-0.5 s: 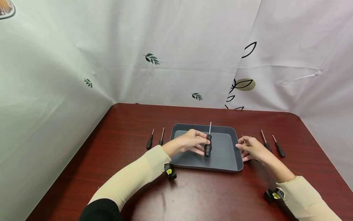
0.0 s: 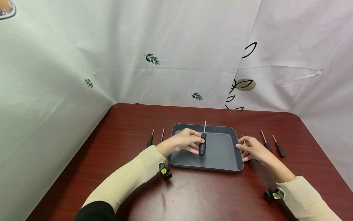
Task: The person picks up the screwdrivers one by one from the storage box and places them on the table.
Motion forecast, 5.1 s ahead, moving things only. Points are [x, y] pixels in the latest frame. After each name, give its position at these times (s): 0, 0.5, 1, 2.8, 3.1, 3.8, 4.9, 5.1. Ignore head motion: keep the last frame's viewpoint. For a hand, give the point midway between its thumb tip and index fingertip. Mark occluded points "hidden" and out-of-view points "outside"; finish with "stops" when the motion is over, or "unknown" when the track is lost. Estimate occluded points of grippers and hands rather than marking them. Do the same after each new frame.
black-handled screwdriver: [203, 141] [196, 139] [190, 137] [165, 134] [163, 134] [155, 133] [143, 133] [143, 133]
left hand: [202, 140] [194, 137] [188, 136] [162, 133] [160, 133] [151, 132] [139, 132] [138, 132]

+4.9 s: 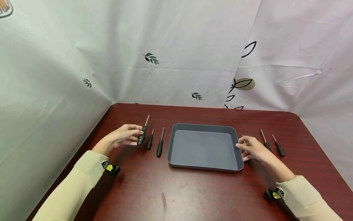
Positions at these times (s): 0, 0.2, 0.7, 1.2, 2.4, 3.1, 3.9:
black-handled screwdriver: [143, 133] [142, 133] [139, 133] [139, 134] [138, 136] stops
left hand: [139, 132] [138, 132] [135, 132] [134, 133] [135, 135] stops

